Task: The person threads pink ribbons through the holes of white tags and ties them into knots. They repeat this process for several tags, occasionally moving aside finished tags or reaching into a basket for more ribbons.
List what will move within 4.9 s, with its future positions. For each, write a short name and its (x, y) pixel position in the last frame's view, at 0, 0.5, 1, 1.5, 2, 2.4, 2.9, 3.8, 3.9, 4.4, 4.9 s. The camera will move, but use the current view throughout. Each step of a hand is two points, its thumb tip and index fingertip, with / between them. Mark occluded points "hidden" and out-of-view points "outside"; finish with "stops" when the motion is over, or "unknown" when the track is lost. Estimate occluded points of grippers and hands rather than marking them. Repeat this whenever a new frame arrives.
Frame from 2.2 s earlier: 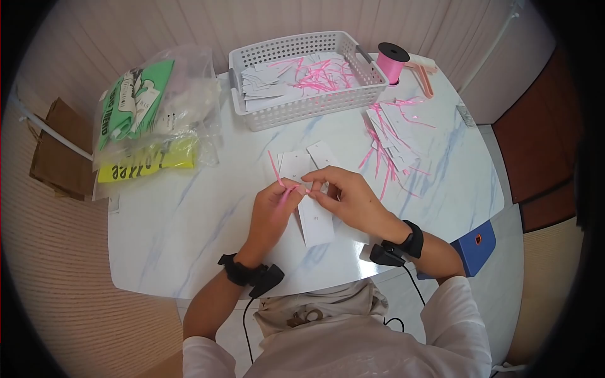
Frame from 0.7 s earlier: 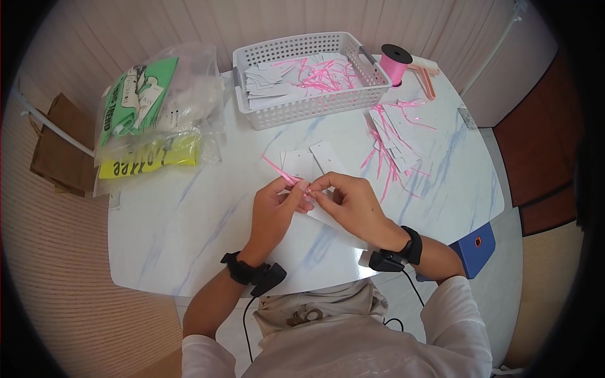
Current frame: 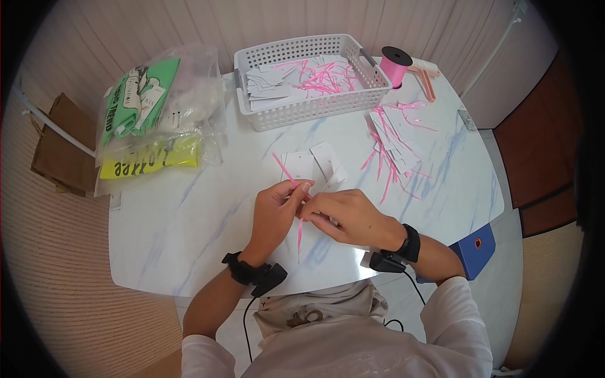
white tag with pink ribbon: (327, 186) (320, 199) (326, 221) (325, 219) (330, 215) (329, 215) (329, 215) (319, 217) (317, 218) (326, 220) (333, 220)
left hand: (305, 186)/(311, 184) (308, 190)/(315, 188) (295, 181)/(297, 178) (298, 183)/(305, 178) (292, 187)/(294, 166) (308, 212)/(315, 190) (316, 203)/(323, 180) (307, 205)/(311, 188) (306, 203)/(310, 190) (306, 192)/(311, 190) (308, 193)/(311, 188)
right hand: (311, 220)/(310, 218) (323, 183)/(322, 185) (307, 190)/(304, 198) (306, 191)/(302, 200) (314, 189)/(306, 191) (315, 196)/(309, 185) (318, 197)/(312, 183) (324, 188)/(321, 182) (325, 190)/(324, 183) (320, 195)/(317, 189) (321, 189)/(321, 186)

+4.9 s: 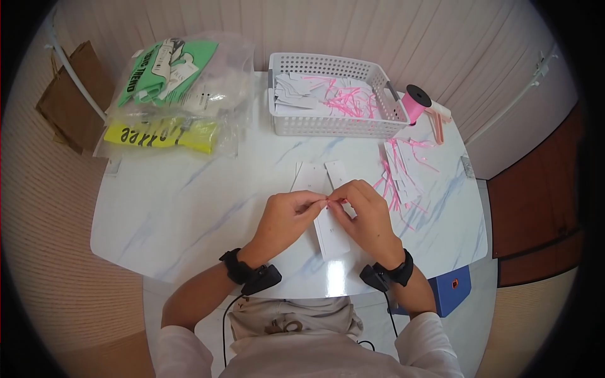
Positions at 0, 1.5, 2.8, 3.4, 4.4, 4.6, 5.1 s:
white tag with pink ribbon: (332, 234) (322, 209) (402, 177) stops
wide white tag: hidden hidden (300, 181) (321, 174) (324, 207) stops
narrow white tag: hidden hidden (343, 175) (330, 173) hidden hidden hidden
left hand: (323, 203)/(324, 199) (304, 185)/(310, 186) (294, 185)/(281, 188) (314, 187)/(312, 189) (319, 198)/(323, 202) stops
right hand: (335, 202)/(338, 199) (336, 212)/(334, 206) (350, 182)/(359, 189) (331, 183)/(338, 189) (336, 181)/(331, 187) stops

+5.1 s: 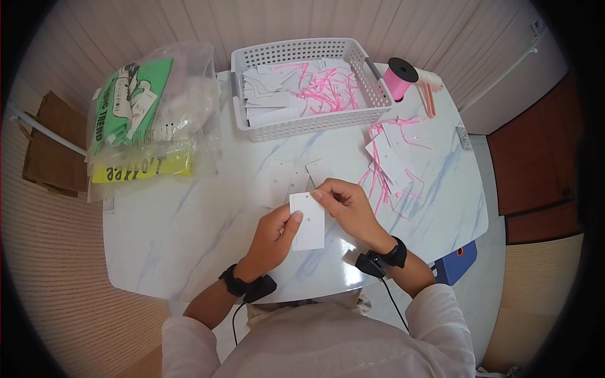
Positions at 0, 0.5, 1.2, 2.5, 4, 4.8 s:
wide white tag: (307, 221) (308, 222) (309, 224) (299, 218) (307, 241) (288, 226)
pink ribbon piece: hidden hidden hidden (311, 86) hidden (350, 202)
left hand: (299, 215)/(305, 213) (301, 216)/(306, 212) (302, 217)/(307, 212) (289, 213)/(310, 215) (299, 237)/(320, 235) (277, 215)/(302, 210)
right hand: (314, 194)/(314, 201) (316, 194)/(316, 202) (316, 198)/(316, 203) (316, 84)/(319, 80) (345, 206)/(328, 199) (340, 183)/(328, 191)

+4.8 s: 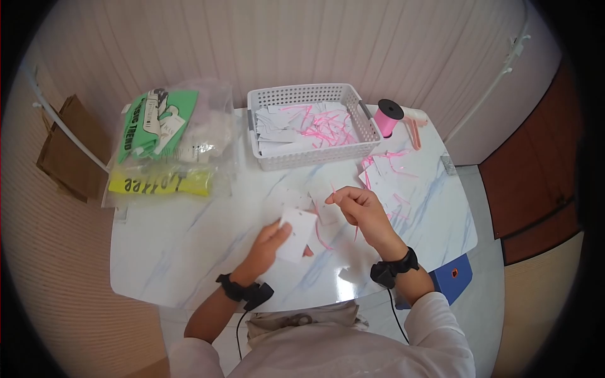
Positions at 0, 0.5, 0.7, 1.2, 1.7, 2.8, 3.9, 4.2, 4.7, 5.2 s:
wide white tag: (295, 234) (286, 223) (286, 223) (288, 224) (291, 223) (286, 223) (303, 238) (304, 239) (287, 226) (301, 237)
pink ribbon piece: (346, 212) (318, 215) (318, 215) (313, 204) (303, 212) (294, 210) (326, 197) (330, 197) (304, 202) (314, 203)
left hand: (287, 223)/(306, 222) (277, 210)/(300, 214) (277, 210)/(300, 212) (278, 211)/(301, 214) (287, 219)/(295, 220) (283, 217)/(290, 202) (300, 231)/(310, 222) (300, 231)/(310, 222) (282, 215)/(294, 205) (298, 230)/(308, 216)
right hand: (337, 197)/(328, 204) (314, 218)/(307, 218) (311, 219)/(308, 198) (316, 208)/(316, 202) (301, 215)/(309, 214) (298, 217)/(301, 210) (349, 154)/(341, 155) (360, 149)/(354, 151) (325, 220)/(318, 223) (321, 200)/(313, 210)

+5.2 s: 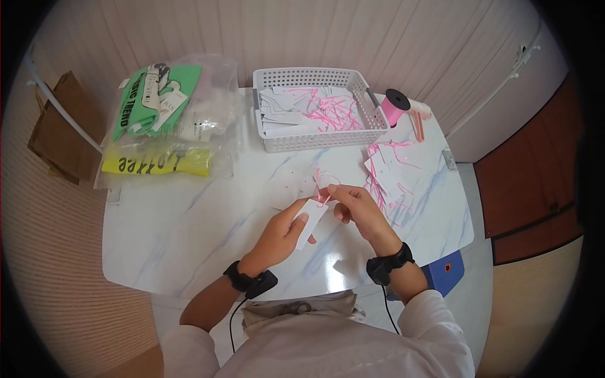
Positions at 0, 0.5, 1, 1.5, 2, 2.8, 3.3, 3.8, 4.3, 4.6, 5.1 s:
wide white tag: (308, 223) (312, 227) (302, 223) (301, 227) (297, 222) (306, 248) (311, 223) (313, 229) (307, 240) (310, 243) (289, 242)
pink ribbon piece: (323, 187) (328, 177) (316, 200) (330, 205) (318, 191) (322, 195) (317, 192) (313, 201) (320, 217) (321, 207) (316, 224)
left hand: (306, 215)/(315, 201) (310, 221)/(319, 211) (310, 221)/(315, 218) (315, 226)/(319, 224) (314, 221)/(316, 219) (309, 216)/(312, 213) (302, 209)/(305, 207) (306, 218)/(311, 211) (307, 217)/(314, 209) (301, 214)/(309, 197) (293, 244)/(295, 222)
right hand: (331, 185)/(321, 195) (328, 184)/(323, 190) (320, 189)/(308, 202) (333, 159)/(315, 178) (335, 161)/(322, 158) (321, 208)/(316, 209) (321, 211)/(319, 211) (320, 213)/(321, 212) (309, 230)/(307, 223) (315, 218)/(309, 222) (325, 213)/(315, 217)

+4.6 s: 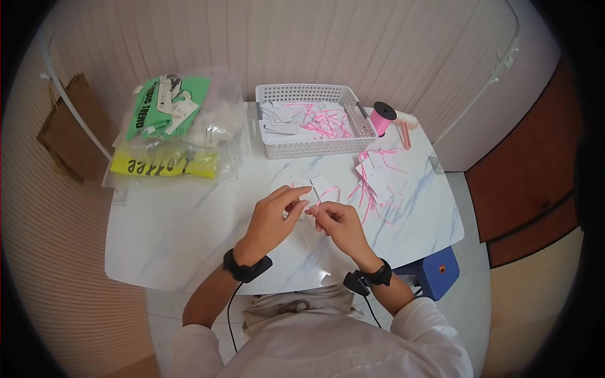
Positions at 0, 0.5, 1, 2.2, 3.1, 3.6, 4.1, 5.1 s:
wide white tag: (310, 232) (292, 230) (291, 228) (303, 231) (303, 235) (301, 256) (304, 259) (313, 253)
pink ribbon piece: (319, 199) (315, 213) (312, 221) (334, 228) (321, 218) (318, 228) (318, 232) (320, 235)
left hand: (302, 205)/(308, 190) (295, 230)/(297, 210) (293, 233)/(292, 210) (294, 235)/(307, 218) (307, 223)/(307, 217) (310, 239)/(310, 233) (312, 243)/(311, 238) (313, 232)/(315, 231)
right hand: (314, 209)/(309, 214) (323, 204)/(314, 208) (323, 216)/(313, 217) (319, 236)/(322, 225) (323, 227)/(323, 220) (322, 235)/(323, 231) (322, 239)/(321, 237) (322, 235)/(326, 230)

